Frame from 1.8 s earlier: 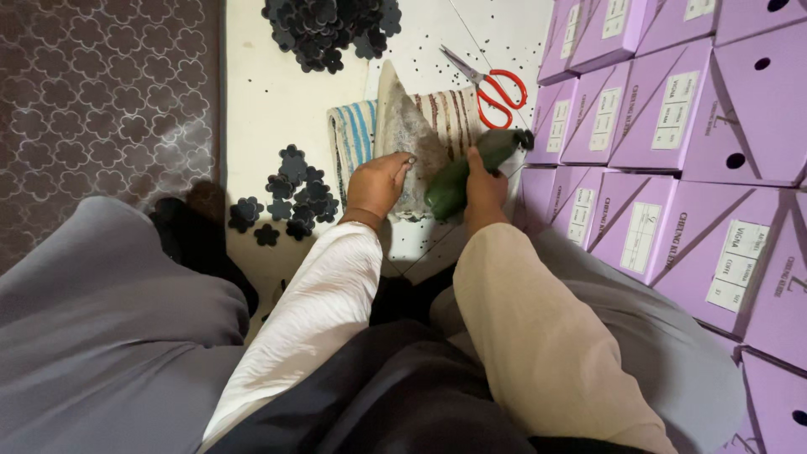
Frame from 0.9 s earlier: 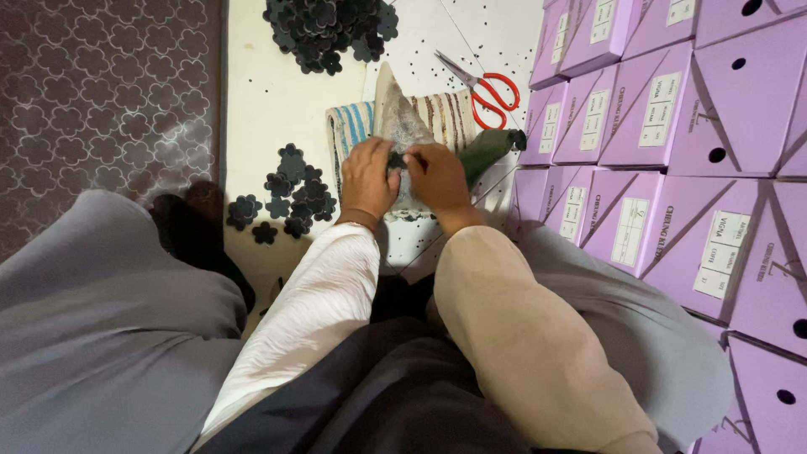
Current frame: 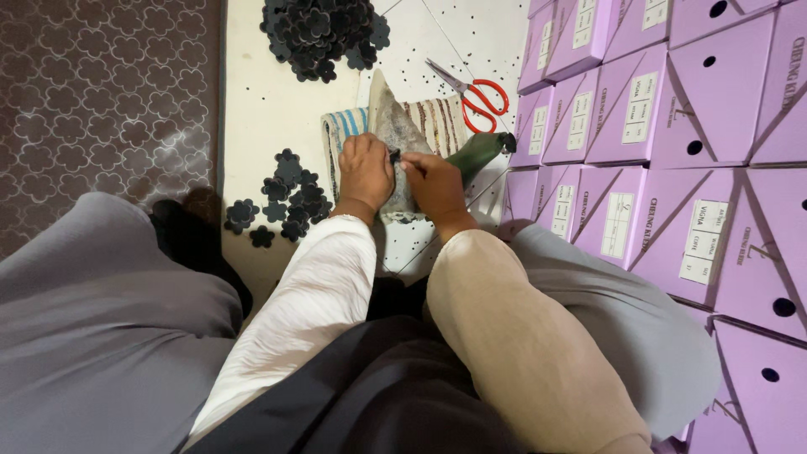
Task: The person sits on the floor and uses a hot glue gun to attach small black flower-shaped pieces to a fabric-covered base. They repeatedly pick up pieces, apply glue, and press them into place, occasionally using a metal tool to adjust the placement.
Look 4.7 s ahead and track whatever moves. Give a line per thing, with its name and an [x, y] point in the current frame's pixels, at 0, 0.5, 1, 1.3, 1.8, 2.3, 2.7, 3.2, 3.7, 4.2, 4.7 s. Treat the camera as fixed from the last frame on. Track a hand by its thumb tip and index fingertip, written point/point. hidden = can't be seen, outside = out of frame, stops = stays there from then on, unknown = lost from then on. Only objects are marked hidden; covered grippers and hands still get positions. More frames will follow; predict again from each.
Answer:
thin metal hole punch: [403, 159] [436, 104] [559, 82] [570, 95] [570, 89] [564, 74] [573, 66] [566, 95] [584, 84] [676, 47] [697, 57]
black flower-shaped piece: [395, 156] [421, 89] [523, 58] [539, 64] [527, 55] [551, 53] [557, 48] [544, 58] [514, 32] [559, 79] [587, 88]
left hand: [386, 155]/[384, 151] [421, 100]/[417, 91] [521, 74]/[517, 61] [535, 77]/[532, 67] [523, 68]/[522, 54] [538, 73]/[538, 58] [540, 67]/[538, 55] [528, 72]/[514, 53] [504, 54]/[484, 36] [544, 92]/[554, 64] [573, 100]/[571, 109]
right hand: [404, 163]/[406, 154] [446, 113]/[446, 107] [574, 95]/[587, 91] [584, 102]/[590, 108] [567, 98]/[588, 92] [573, 80]/[571, 94] [582, 82]/[580, 89] [580, 88]/[566, 130] [596, 96]/[576, 128] [601, 84]/[635, 76] [613, 80]/[662, 70]

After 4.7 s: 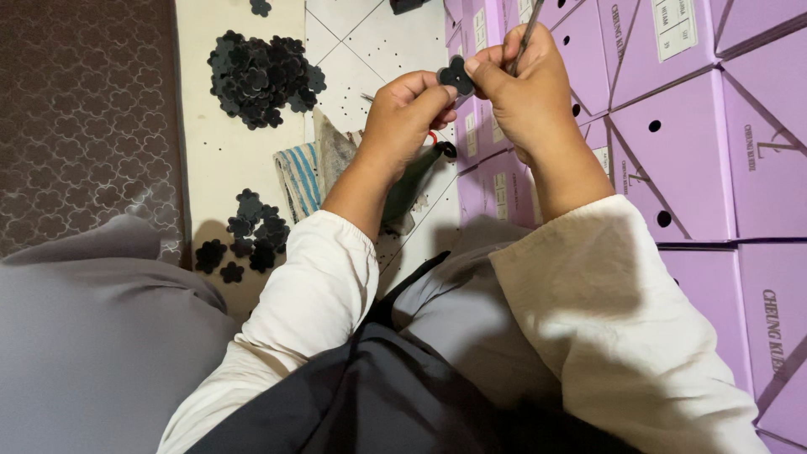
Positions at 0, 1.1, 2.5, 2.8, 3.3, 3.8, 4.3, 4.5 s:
thin metal hole punch: [527, 33] [532, 35] [511, 29] [509, 28] [506, 28] [531, 35] [518, 41] [512, 36]
black flower-shaped piece: [456, 76] [459, 74] [449, 69] [448, 66] [451, 68] [447, 58] stops
left hand: [450, 88]/[452, 96] [455, 93]/[449, 73] [438, 67]/[446, 68] [435, 63]/[444, 66] [441, 69]/[444, 71] [429, 58]/[441, 60] [446, 66]/[440, 66] [440, 61]/[441, 63]
right hand: [474, 65]/[507, 49] [475, 59]/[510, 45] [464, 64]/[497, 55] [463, 57]/[488, 53] [457, 75]/[497, 62] [476, 50]/[513, 45] [465, 59]/[503, 54] [461, 59]/[496, 55]

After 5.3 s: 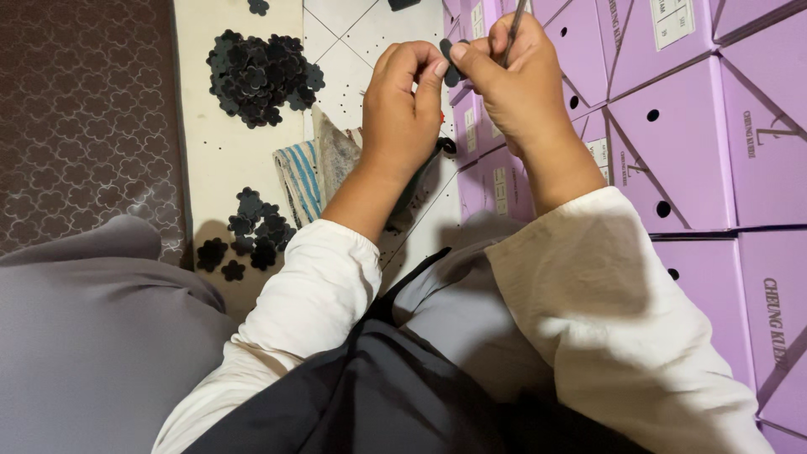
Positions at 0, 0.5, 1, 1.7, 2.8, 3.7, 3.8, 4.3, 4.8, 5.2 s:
thin metal hole punch: [514, 28] [523, 26] [512, 32] [485, 25] [504, 35] [505, 37] [505, 39] [482, 66] [481, 73] [477, 72]
black flower-shaped piece: [451, 62] [459, 52] [445, 52] [443, 36] [442, 64] [438, 72] [436, 73] [319, 137] [258, 127] hidden
left hand: [440, 64]/[435, 62] [388, 41]/[399, 50] [443, 62]/[435, 56] [432, 57]/[433, 43] [427, 64]/[438, 67] [426, 84]/[421, 79] [424, 86]/[419, 81] [316, 145]/[314, 143] [265, 130]/[257, 124] [210, 202]/[206, 203]
right hand: [457, 49]/[495, 39] [474, 39]/[504, 37] [464, 60]/[496, 47] [455, 64]/[475, 41] [461, 60]/[490, 42] [469, 64]/[490, 56] [474, 70]/[490, 59] [475, 105]/[483, 99] [472, 108]/[482, 100] [471, 108]/[481, 105]

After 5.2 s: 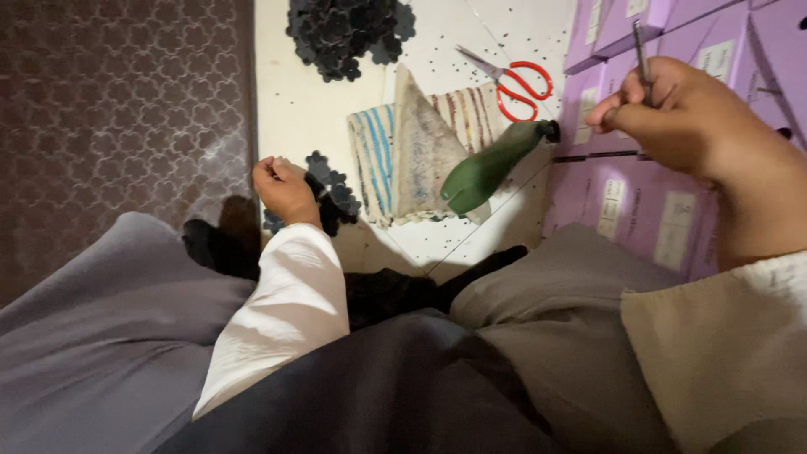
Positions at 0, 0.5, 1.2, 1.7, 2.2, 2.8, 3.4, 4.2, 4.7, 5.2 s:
thin metal hole punch: [642, 62] [639, 60] [586, 82] [593, 105] [495, 114] [438, 124] [434, 133] [427, 135] [431, 134] [432, 129]
black flower-shaped piece: hidden [320, 172] [428, 143] [420, 133] [418, 134] [420, 130] [418, 130] [418, 130] [416, 131] hidden
left hand: [277, 160]/[273, 159] [326, 178]/[319, 162] [421, 143]/[416, 139] [418, 130]/[413, 130] [415, 141]/[417, 128] [417, 139]/[392, 125] [417, 139]/[394, 125] [417, 139]/[393, 128] [400, 146]/[386, 130] [424, 133]/[420, 112]
right hand: [616, 112]/[632, 110] [608, 107]/[626, 105] [609, 108]/[586, 90] [583, 111]/[571, 104] [506, 115]/[502, 110] [448, 125]/[443, 119] [441, 132]/[433, 130] [435, 139]/[431, 132] [435, 138]/[429, 130] [426, 130]/[424, 120]

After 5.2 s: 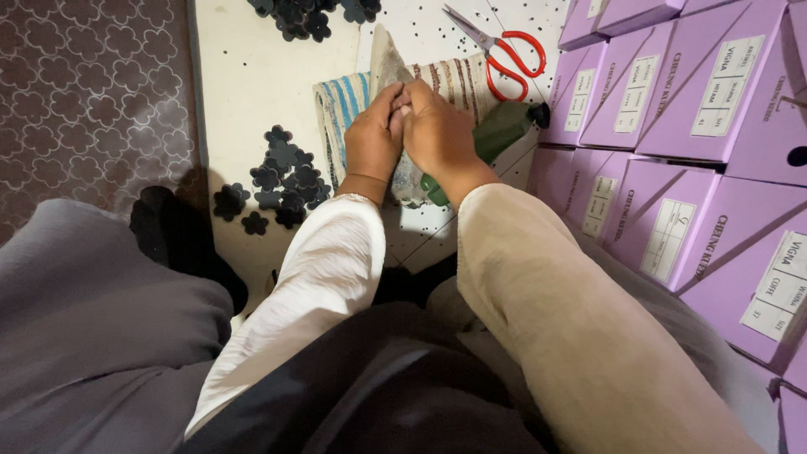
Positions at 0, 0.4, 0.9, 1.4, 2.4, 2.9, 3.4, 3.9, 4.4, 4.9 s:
green plastic shoe last: [492, 139] [492, 139] [479, 145] [491, 129] [394, 71] [415, 66] [377, 89] [374, 99] [428, 144] [473, 140]
left hand: [403, 110]/[398, 86] [407, 108]/[405, 102] [404, 102]/[402, 100] [404, 106]/[402, 101] [402, 116]/[403, 90] [404, 101]/[405, 94] stops
right hand: [405, 109]/[404, 97] [446, 95]/[478, 52] [448, 128]/[483, 161] [457, 146]/[498, 144] [392, 140]/[450, 80] [431, 122]/[474, 78] [419, 127]/[461, 81] [422, 126]/[460, 84] [435, 142]/[463, 118] [476, 131]/[491, 136]

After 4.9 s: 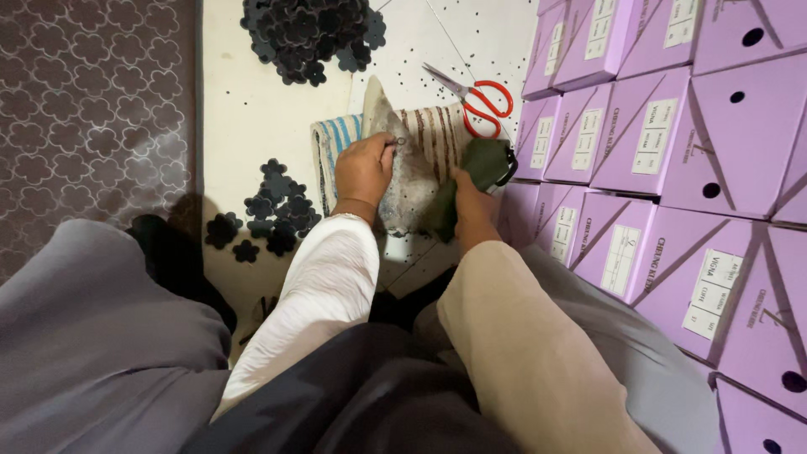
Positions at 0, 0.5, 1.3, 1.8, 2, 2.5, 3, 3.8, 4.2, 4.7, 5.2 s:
green plastic shoe last: [469, 180] [474, 153] stops
thin metal hole punch: [396, 141] [396, 143] [405, 120] [410, 110] [409, 108] [413, 108] [407, 107] [408, 107] [403, 120] [411, 124] [441, 108]
black flower-shaped piece: hidden [385, 147] [393, 104] [395, 88] [395, 86] [404, 87] [397, 89] [404, 94] [359, 79] [360, 85] [425, 100]
left hand: [391, 148]/[389, 140] [385, 157]/[369, 126] [390, 124]/[381, 110] [391, 97]/[389, 88] [393, 95]/[385, 86] [396, 103]/[395, 95] [395, 98]/[389, 90] [401, 104]/[396, 95] [361, 84]/[346, 70] [359, 92]/[358, 87] [417, 105]/[413, 104]
right hand: [454, 169]/[466, 174] [468, 157]/[514, 173] [414, 133]/[417, 126] [415, 127]/[419, 123] [417, 124]/[422, 122] [428, 123]/[421, 129] [422, 120]/[425, 122] [413, 119]/[415, 124] [414, 129]/[400, 147] [421, 130]/[408, 149] [432, 120]/[429, 106]

